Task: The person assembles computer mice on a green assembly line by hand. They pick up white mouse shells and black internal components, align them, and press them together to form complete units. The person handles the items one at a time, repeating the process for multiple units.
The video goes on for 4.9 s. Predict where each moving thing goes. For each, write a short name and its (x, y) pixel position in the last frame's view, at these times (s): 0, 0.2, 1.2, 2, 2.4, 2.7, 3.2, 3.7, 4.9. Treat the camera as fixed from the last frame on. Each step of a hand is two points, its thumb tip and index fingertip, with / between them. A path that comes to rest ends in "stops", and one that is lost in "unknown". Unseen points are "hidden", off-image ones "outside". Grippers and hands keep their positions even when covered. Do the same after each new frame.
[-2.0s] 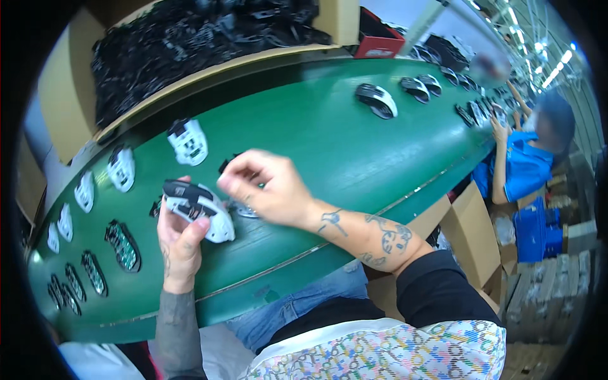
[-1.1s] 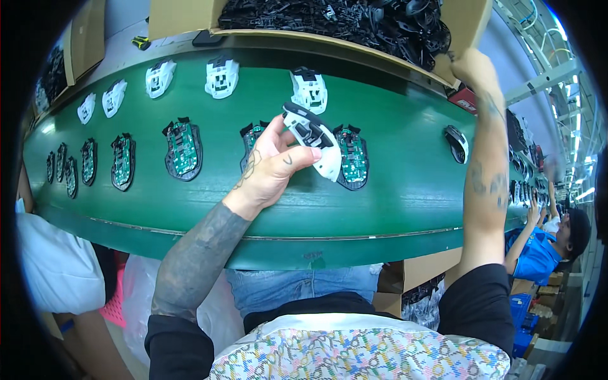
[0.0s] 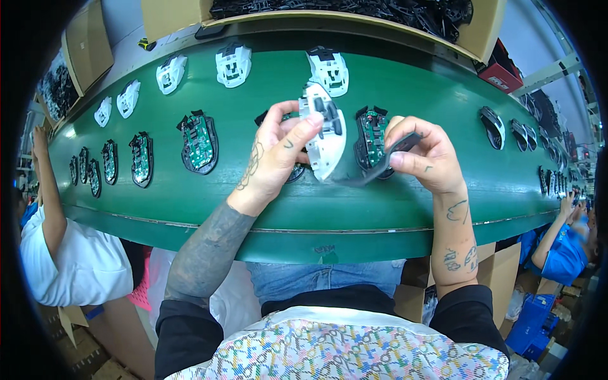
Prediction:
white mouse shell: (323, 131) (335, 144) (310, 132) (370, 91) (444, 98) (461, 113) stops
white mouse shell: (328, 70) (328, 70) (328, 70) (328, 70) (328, 70) (331, 58) (276, 102) (292, 114) (290, 131)
curved black mouse side panel: (385, 160) (366, 166) (307, 146) hidden hidden hidden hidden hidden hidden
small black side-button piece: hidden hidden hidden hidden hidden hidden outside (357, 74) (301, 130)
left hand: (317, 117)/(309, 108) (333, 139)/(320, 113) (316, 152)/(298, 103) (275, 116)/(287, 89) (280, 108)/(289, 103) (283, 101)/(284, 95) (257, 98)/(268, 85) (281, 107)/(286, 87) (297, 150)/(278, 94)
right hand: (391, 162)/(387, 145) (374, 166)/(366, 148) (325, 173)/(329, 122) (364, 134)/(382, 86) (423, 101)/(450, 89) (321, 70)/(341, 44) outside (367, 74)/(364, 50) (306, 136)/(313, 115)

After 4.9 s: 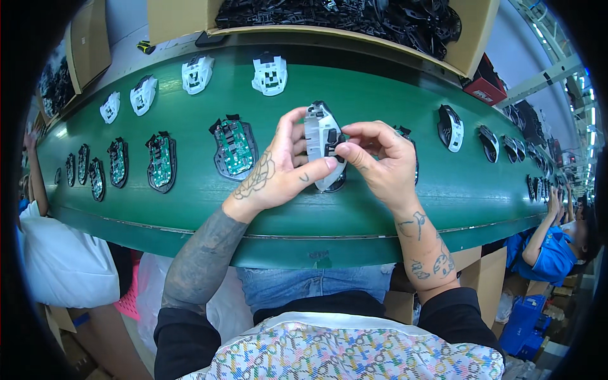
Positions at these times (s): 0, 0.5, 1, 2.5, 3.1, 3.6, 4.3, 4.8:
white mouse shell: (324, 142) (313, 141) (312, 138) (304, 125) (294, 121) (293, 124) (304, 146) (314, 159)
small black side-button piece: (334, 142) (328, 137) (312, 140) (274, 122) (289, 121) (291, 122) (312, 136) (331, 149)
curved black mouse side panel: hidden hidden hidden (333, 105) (319, 111) (327, 112) (355, 170) (337, 171)
left hand: (332, 160)/(307, 108) (328, 158)/(308, 111) (314, 159)/(302, 110) (268, 120)/(273, 102) (288, 128)/(272, 110) (281, 124)/(280, 113) (300, 139)/(298, 123) (324, 165)/(315, 125)
right hand: (339, 148)/(345, 130) (333, 145)/(338, 128) (327, 153)/(326, 129) (343, 134)/(338, 122) (343, 142)/(346, 134) (355, 136)/(354, 123) (372, 148)/(380, 115) (341, 158)/(350, 136)

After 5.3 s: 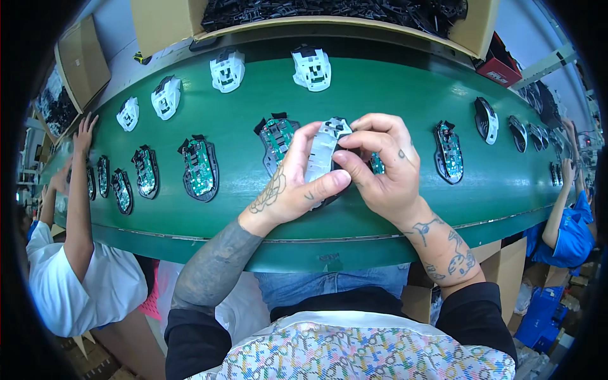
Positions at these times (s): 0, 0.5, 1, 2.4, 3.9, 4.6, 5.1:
white mouse shell: (326, 157) (271, 151) (282, 149) (432, 93) stops
white mouse shell: (312, 68) (312, 68) (312, 68) (317, 59) (290, 130) (280, 126) (267, 127)
curved black mouse side panel: (337, 176) (282, 160) (297, 170) hidden hidden hidden hidden
small black side-button piece: hidden hidden hidden hidden (335, 96) (288, 123) (259, 131)
left hand: (344, 174)/(323, 123) (292, 165)/(290, 106) (309, 173)/(290, 110) (279, 107)/(282, 100) (272, 125)/(278, 104) (292, 141)/(267, 104) (271, 146)/(264, 101)
right hand: (339, 156)/(347, 142) (309, 194)/(311, 135) (320, 189)/(328, 131) (311, 72)/(331, 47) (361, 92)/(359, 92) (306, 164)/(303, 136) (304, 171)/(297, 143)

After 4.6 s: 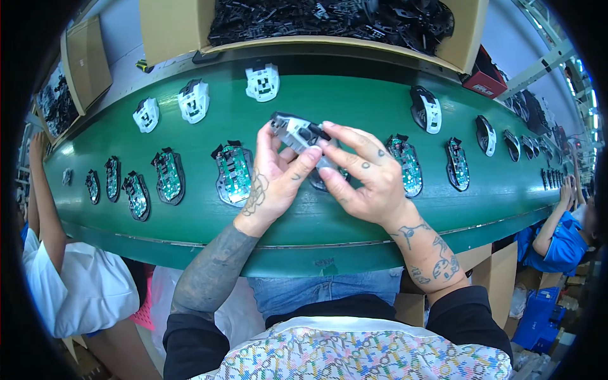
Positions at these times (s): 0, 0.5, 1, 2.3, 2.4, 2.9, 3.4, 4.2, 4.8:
white mouse shell: (302, 139) (299, 139) (289, 144) (293, 148) (292, 148) (282, 148) (274, 148) (267, 148) (256, 148)
small black side-button piece: (312, 136) (287, 142) (278, 148) (279, 146) (278, 146) (269, 146) (262, 147) (254, 147) (244, 147)
left hand: (313, 152)/(288, 119) (297, 155)/(285, 116) (285, 160)/(275, 119) (277, 153)/(276, 124) (277, 153)/(276, 124) (268, 152)/(268, 128) (261, 152)/(262, 128) (253, 152)/(256, 129) (245, 152)/(251, 130)
right hand: (326, 171)/(326, 147) (324, 177)/(323, 152) (312, 187)/(310, 164) (309, 187)/(312, 154) (308, 187)/(311, 153) (298, 186)/(297, 153) (290, 186)/(288, 153) (280, 186)/(278, 153) unknown

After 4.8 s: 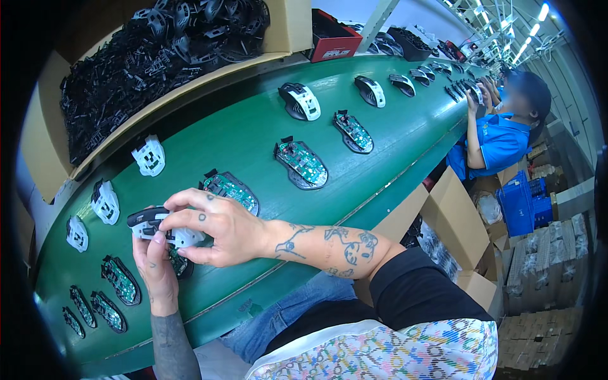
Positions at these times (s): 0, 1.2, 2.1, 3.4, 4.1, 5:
white mouse shell: (161, 225) (155, 232) (152, 226) (147, 227) (148, 235) (138, 250)
curved black mouse side panel: hidden hidden hidden (175, 93) (162, 225) (145, 253)
left hand: (154, 234)/(151, 211) (150, 238)/(144, 213) (141, 228)/(142, 211) (134, 234)/(136, 210) (150, 244)/(138, 208) (111, 256)/(133, 227)

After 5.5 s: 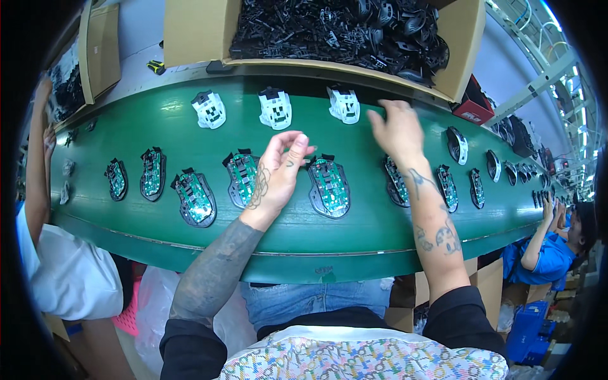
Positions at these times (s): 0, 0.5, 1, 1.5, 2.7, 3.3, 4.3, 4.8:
white mouse shell: (366, 141) (402, 123) stops
white mouse shell: (344, 104) (297, 144) (293, 153) (301, 166) (271, 149) (276, 154) (270, 143) (255, 147)
small black side-button piece: hidden hidden hidden (319, 163) (297, 152) (274, 151) (269, 135) (263, 151)
left hand: (300, 137)/(304, 134) (299, 141)/(297, 128) (269, 128)/(300, 139) (287, 137)/(307, 150) (293, 164)/(247, 122) (283, 167)/(275, 129) (267, 143)/(259, 129) (275, 161)/(242, 137)
right hand: (372, 115)/(384, 101) (316, 138)/(311, 128) (383, 57)/(387, 56) (332, 168)/(330, 156) (303, 171)/(301, 161) (320, 144)/(333, 106) (322, 167)/(318, 142) (317, 160)/(323, 151)

